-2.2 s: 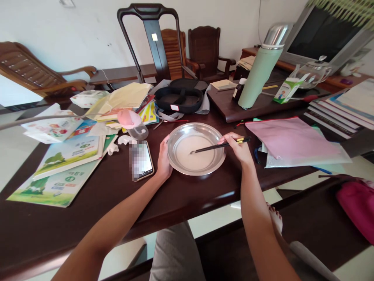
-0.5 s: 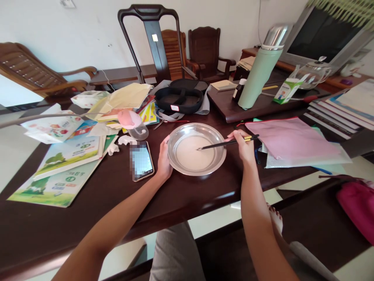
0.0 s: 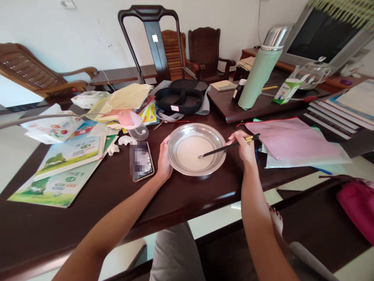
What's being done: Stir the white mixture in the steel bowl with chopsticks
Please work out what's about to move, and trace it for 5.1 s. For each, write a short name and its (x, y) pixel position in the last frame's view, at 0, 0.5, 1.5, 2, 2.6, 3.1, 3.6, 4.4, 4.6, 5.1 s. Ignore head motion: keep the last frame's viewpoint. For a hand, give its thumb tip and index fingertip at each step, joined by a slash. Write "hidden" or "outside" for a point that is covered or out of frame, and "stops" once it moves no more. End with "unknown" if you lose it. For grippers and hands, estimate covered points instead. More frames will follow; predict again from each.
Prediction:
right hand: (233, 130)/(229, 140) (226, 134)/(223, 142) (234, 130)/(228, 140) (227, 133)/(224, 142) (234, 129)/(229, 139) (230, 132)/(226, 141) (226, 134)/(223, 141) (226, 135)/(223, 142) (233, 130)/(228, 140) (225, 135)/(223, 143)

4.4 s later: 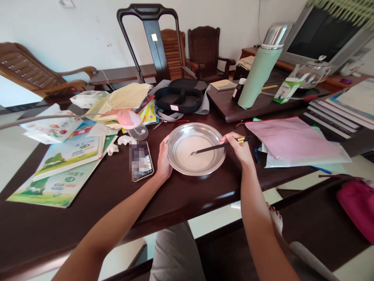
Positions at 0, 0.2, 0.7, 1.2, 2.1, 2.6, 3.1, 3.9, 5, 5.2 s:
pair of black chopsticks with gold bands: (221, 146) (228, 146) (221, 147) (225, 143) (228, 146) (222, 146) (223, 144) (222, 145) (222, 146) (230, 145)
right hand: (226, 134)/(223, 141) (232, 130)/(227, 140) (225, 135)/(222, 142) (230, 131)/(225, 139) (233, 130)/(227, 140) (226, 134)/(223, 141) (227, 132)/(224, 140) (226, 134)/(222, 141) (226, 134)/(223, 141) (234, 129)/(229, 139)

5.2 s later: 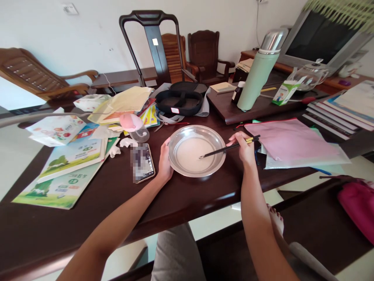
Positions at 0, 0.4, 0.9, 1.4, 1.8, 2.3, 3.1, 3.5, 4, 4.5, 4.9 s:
pair of black chopsticks with gold bands: (230, 147) (229, 148) (222, 150) (223, 146) (225, 145) (230, 147) (229, 148) (229, 148) (223, 150) (221, 147) (222, 146)
right hand: (234, 131)/(229, 141) (233, 132)/(228, 141) (226, 136)/(222, 144) (227, 135)/(223, 142) (230, 133)/(225, 141) (234, 131)/(229, 141) (233, 131)/(229, 142) (234, 131)/(229, 142) (227, 135)/(223, 143) stops

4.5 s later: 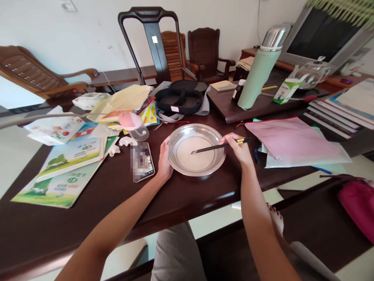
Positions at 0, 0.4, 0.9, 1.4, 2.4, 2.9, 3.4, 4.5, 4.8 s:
pair of black chopsticks with gold bands: (221, 146) (222, 145) (229, 144) (228, 148) (227, 144) (228, 147) (221, 147) (223, 149) (226, 147)
right hand: (226, 135)/(222, 142) (226, 134)/(223, 141) (235, 129)/(229, 139) (232, 132)/(227, 142) (232, 131)/(227, 140) (231, 131)/(227, 141) (226, 135)/(222, 142) (228, 134)/(224, 142) (231, 132)/(225, 141)

